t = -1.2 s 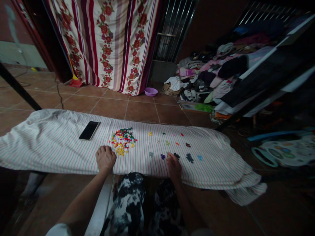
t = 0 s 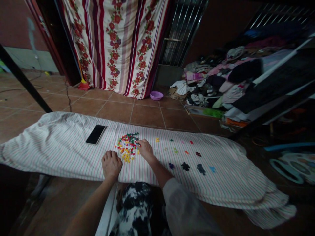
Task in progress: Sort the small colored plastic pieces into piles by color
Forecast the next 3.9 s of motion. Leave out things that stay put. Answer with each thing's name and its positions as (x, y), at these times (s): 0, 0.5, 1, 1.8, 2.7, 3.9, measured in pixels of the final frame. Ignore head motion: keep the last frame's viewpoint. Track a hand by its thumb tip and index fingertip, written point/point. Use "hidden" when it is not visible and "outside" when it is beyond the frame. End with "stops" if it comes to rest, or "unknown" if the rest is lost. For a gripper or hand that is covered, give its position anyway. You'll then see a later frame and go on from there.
small light gray plastic piece: hidden (139, 144) (144, 143) (180, 153) (160, 166) (158, 164)
right hand: (138, 145)/(136, 143) (139, 145)/(138, 144) (145, 145)/(144, 142) (180, 152)/(180, 152) (162, 169)/(160, 165) (160, 167)/(158, 162)

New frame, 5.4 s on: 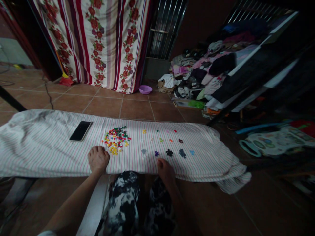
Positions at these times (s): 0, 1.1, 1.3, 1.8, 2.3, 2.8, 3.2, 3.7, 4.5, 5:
small dark gray plastic piece: hidden hidden hidden hidden (128, 136) (167, 153) (186, 158) (185, 155) hidden hidden
right hand: (159, 162)/(157, 160) (123, 134)/(120, 133) (122, 132)/(119, 131) (120, 131)/(119, 131) (128, 137)/(127, 137) (169, 155)/(167, 154) (189, 160)/(187, 158) (188, 157)/(185, 154) (176, 149)/(173, 147) (138, 141)/(135, 140)

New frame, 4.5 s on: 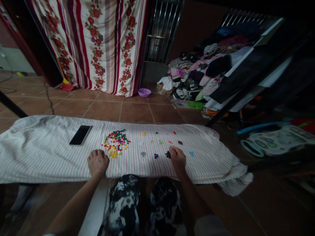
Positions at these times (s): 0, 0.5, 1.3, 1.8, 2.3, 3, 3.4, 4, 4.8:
small light gray plastic piece: hidden hidden hidden hidden (116, 138) (124, 152) (133, 154) (145, 156) (144, 156)
right hand: (174, 151)/(172, 148) (136, 144)/(133, 143) (119, 138)/(117, 137) (118, 136)/(118, 138) (116, 136)/(115, 138) (126, 148)/(126, 151) unknown

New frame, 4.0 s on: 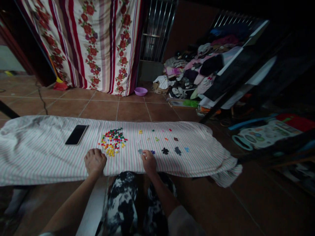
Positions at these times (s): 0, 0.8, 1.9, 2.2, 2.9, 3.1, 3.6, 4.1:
right hand: (144, 155)/(142, 153) (144, 155)/(143, 151) (146, 164)/(143, 159) (145, 167)/(140, 160) (133, 158)/(129, 154) (124, 148)/(120, 145) (118, 138)/(114, 139) (117, 139)/(116, 141)

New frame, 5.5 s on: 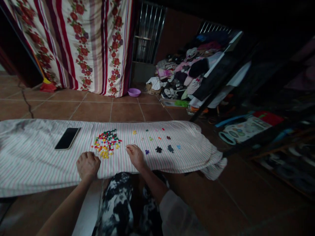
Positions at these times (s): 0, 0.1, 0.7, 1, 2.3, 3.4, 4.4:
small brown plastic piece: (127, 147) (135, 146) (169, 138) (170, 138) hidden hidden hidden
right hand: (128, 149)/(126, 148) (136, 148)/(134, 147) (170, 141)/(168, 139) (173, 139)/(171, 137) (164, 134)/(162, 132) (104, 141)/(102, 141) (123, 149)/(121, 146)

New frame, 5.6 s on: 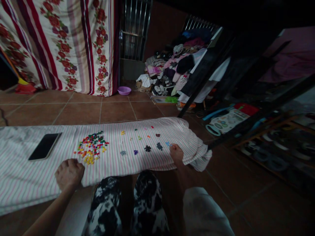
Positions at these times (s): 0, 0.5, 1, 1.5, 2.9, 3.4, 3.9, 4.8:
small dark plastic piece: hidden hidden hidden hidden hidden hidden (101, 144) (139, 152)

